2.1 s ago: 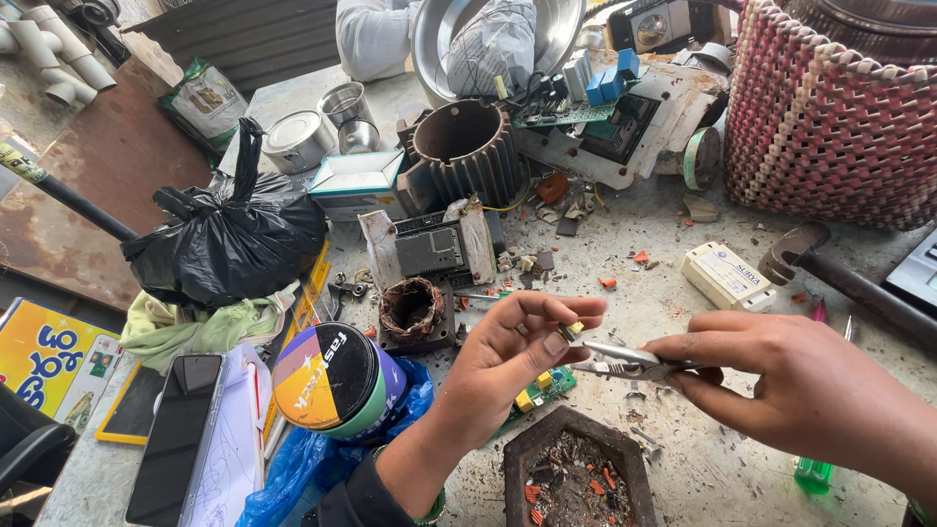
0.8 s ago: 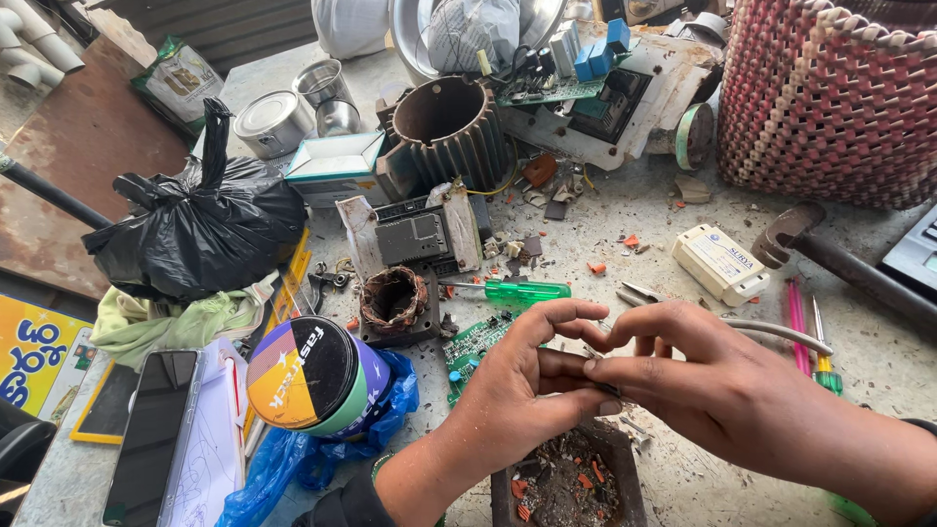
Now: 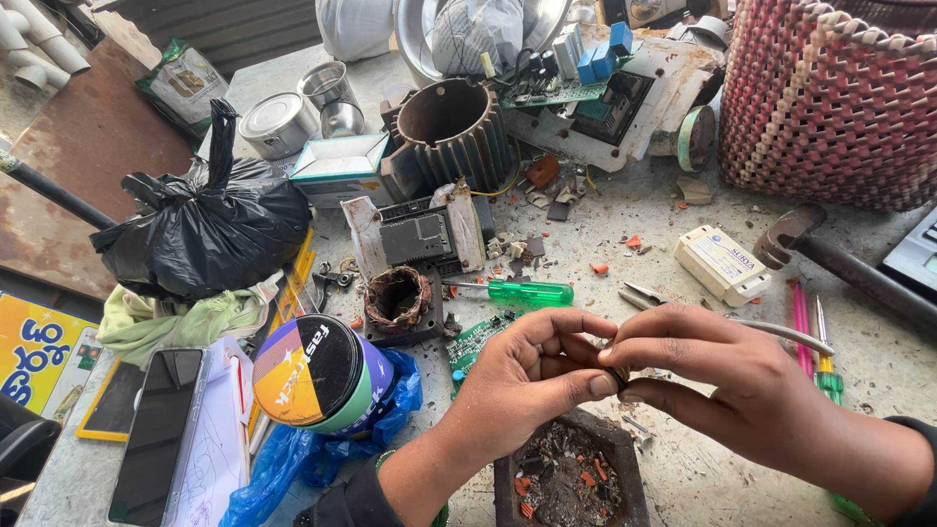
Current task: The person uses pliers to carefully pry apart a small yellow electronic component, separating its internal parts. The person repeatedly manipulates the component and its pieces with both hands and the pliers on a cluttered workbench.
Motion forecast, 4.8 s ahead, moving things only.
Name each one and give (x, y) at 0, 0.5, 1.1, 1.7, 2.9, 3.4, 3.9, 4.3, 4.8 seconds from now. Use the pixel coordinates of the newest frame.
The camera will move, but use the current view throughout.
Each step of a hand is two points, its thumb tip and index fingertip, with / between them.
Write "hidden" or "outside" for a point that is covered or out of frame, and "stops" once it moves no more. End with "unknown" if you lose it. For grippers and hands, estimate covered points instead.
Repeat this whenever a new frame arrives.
left hand: (601, 382)/(606, 327) (602, 379)/(606, 353) (602, 381)/(602, 337) (600, 381)/(595, 343) (606, 390)/(597, 360) (618, 406)/(607, 370) (607, 396)/(596, 367) (615, 407)/(603, 373) (608, 403)/(602, 361)
right hand: (633, 403)/(607, 356) (642, 383)/(621, 341) (638, 379)/(634, 345) (641, 389)/(633, 352) (644, 395)/(632, 358) (642, 396)/(635, 362) (648, 399)/(638, 363) (644, 396)/(636, 364) (649, 405)/(642, 364)

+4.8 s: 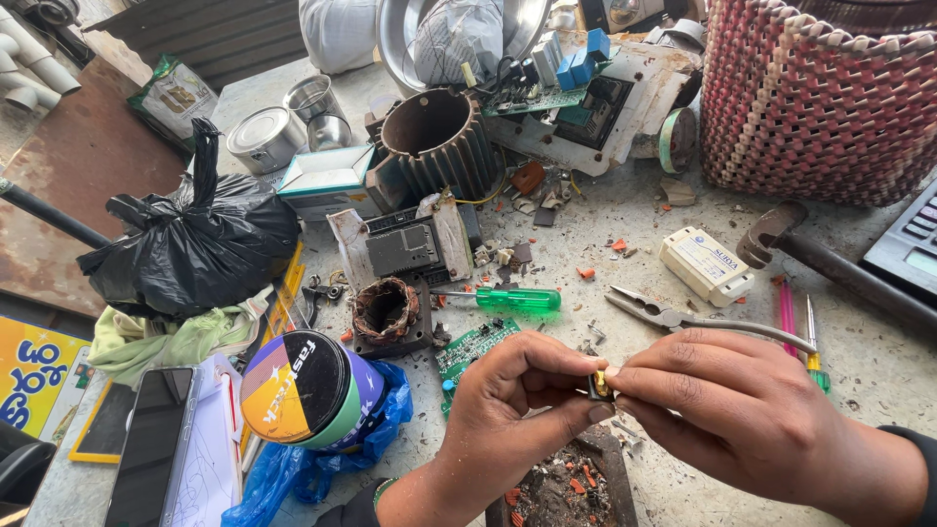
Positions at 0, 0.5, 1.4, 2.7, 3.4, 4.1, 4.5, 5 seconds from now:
small yellow electronic component: (600, 385) (600, 387) (608, 395) (610, 404) (614, 409) (598, 391) stops
left hand: (593, 411)/(586, 368) (603, 414)/(591, 375) (599, 416)/(604, 363) (604, 428)/(612, 370) (596, 424)/(609, 384) (581, 396)/(599, 355) (583, 397)/(606, 367) (584, 395)/(598, 367)
right hand: (633, 412)/(623, 372) (631, 405)/(617, 365) (633, 411)/(635, 390) (627, 427)/(631, 391) (634, 429)/(647, 408) (623, 413)/(612, 374) (628, 413)/(621, 379) (625, 411)/(629, 391)

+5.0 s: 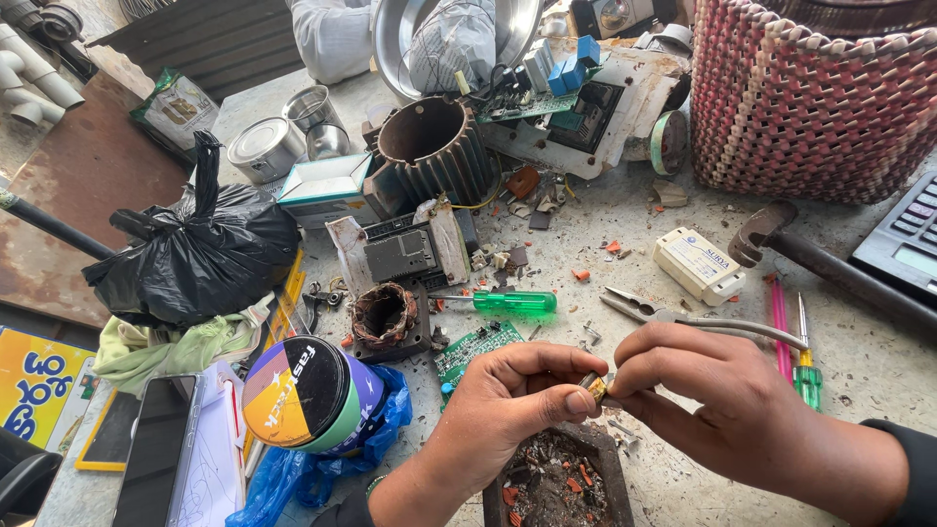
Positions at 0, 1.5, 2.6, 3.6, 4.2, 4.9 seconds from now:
metal needle-nose pliers: (671, 318) (614, 334) (611, 354) (619, 358) stops
small yellow electronic component: (596, 388) (523, 311) (538, 327) (545, 320) (545, 331) (527, 321)
left hand: (580, 395)/(595, 367) (510, 321)/(521, 293) (532, 341)/(535, 315) (529, 331)/(543, 304) (525, 339)/(541, 309) (511, 324)/(517, 308)
right hand: (621, 410)/(624, 390) (636, 355)/(615, 316) (615, 381)/(594, 331) (619, 370)/(598, 368) (618, 377)/(598, 344) (610, 390)/(595, 334)

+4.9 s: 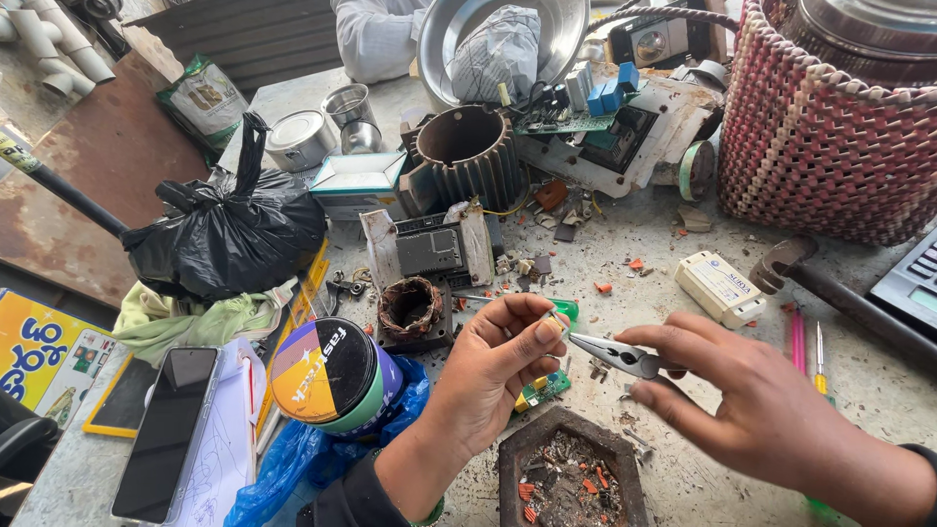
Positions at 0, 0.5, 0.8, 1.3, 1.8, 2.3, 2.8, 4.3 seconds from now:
small yellow electronic component: (558, 324) (577, 343) (606, 363) (615, 368) (616, 370) (619, 370) (617, 371) (580, 338)
left hand: (543, 325)/(547, 311) (568, 341)/(569, 330) (600, 366)/(597, 339) (603, 372)/(600, 341) (605, 377)/(611, 349) (606, 378)/(612, 351) (609, 382)/(615, 349) (574, 344)/(576, 312)
right hand: (635, 397)/(621, 342) (646, 378)/(643, 352) (646, 395)/(638, 363) (644, 393)/(636, 362) (642, 395)/(639, 368) (641, 392)/(641, 367) (638, 390)/(642, 368) (696, 372)/(651, 351)

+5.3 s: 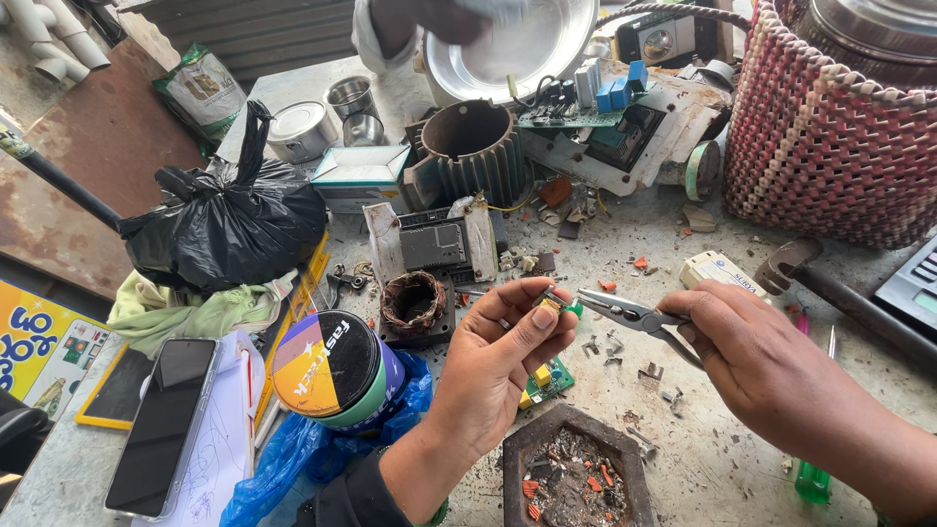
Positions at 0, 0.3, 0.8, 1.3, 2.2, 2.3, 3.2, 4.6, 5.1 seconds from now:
metal needle-nose pliers: (651, 321) (647, 328) (647, 332) (640, 344) (649, 354) (649, 361) (648, 363) (664, 344) (624, 348)
small yellow electronic component: (553, 303) (561, 310) (557, 305) (556, 304) (572, 323) (573, 323) (576, 318) (584, 343) (552, 324)
left hand: (541, 309)/(549, 288) (550, 319)/(556, 296) (546, 315)/(553, 290) (546, 312)/(550, 290) (566, 338)/(567, 312) (565, 338)/(569, 310) (569, 333)/(577, 305) (587, 354)/(589, 293) (553, 335)/(561, 318)
right hand: (695, 341)/(666, 300) (681, 349)/(660, 308) (681, 352)/(662, 311) (667, 362)/(645, 330) (650, 383)/(634, 329) (639, 389)/(619, 355) (640, 378)/(619, 377) (653, 382)/(640, 342) (648, 385)/(631, 343)

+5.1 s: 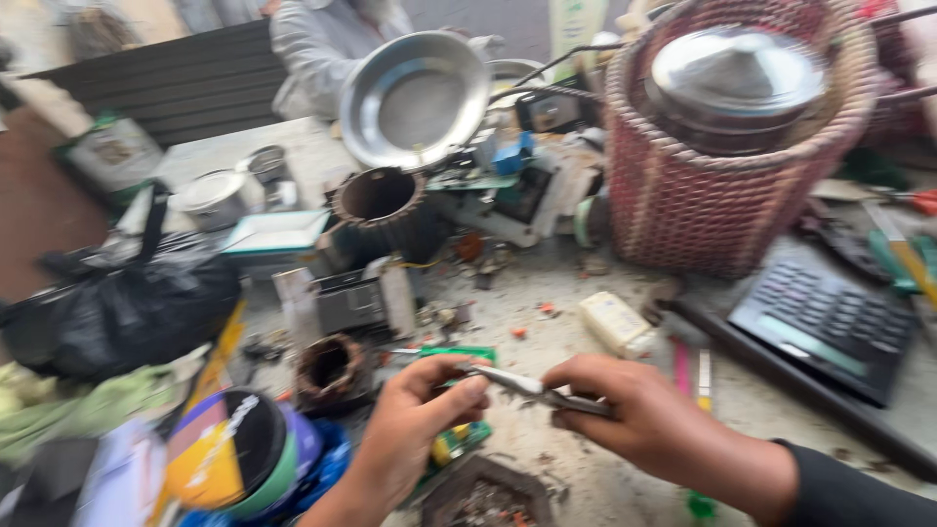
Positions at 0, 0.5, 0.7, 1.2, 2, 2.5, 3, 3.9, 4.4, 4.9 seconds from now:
metal needle-nose pliers: (539, 391) (567, 357) (580, 349) (594, 318) (573, 362) (575, 364) (582, 366) (583, 377) stops
small yellow electronic component: (474, 375) (491, 399) (488, 394) (489, 361) (504, 341) (492, 343) (492, 337) (559, 396) (578, 409) (580, 408)
left hand: (474, 385)/(483, 367) (501, 417)/(495, 357) (498, 403)/(485, 382) (482, 372)/(485, 345) (508, 361)/(496, 330) (504, 362)/(488, 330) (490, 353)/(482, 317) (556, 409)/(554, 380) (570, 420)/(572, 391) (571, 414)/(567, 395)
right hand: (562, 425)/(545, 386) (581, 379)/(572, 359) (585, 364)/(574, 367) (616, 368)/(582, 329) (595, 419)/(597, 387) (593, 410)/(596, 387) (595, 403)/(610, 387) (605, 416)/(584, 378) (608, 425)/(600, 396) (621, 426)/(606, 393)

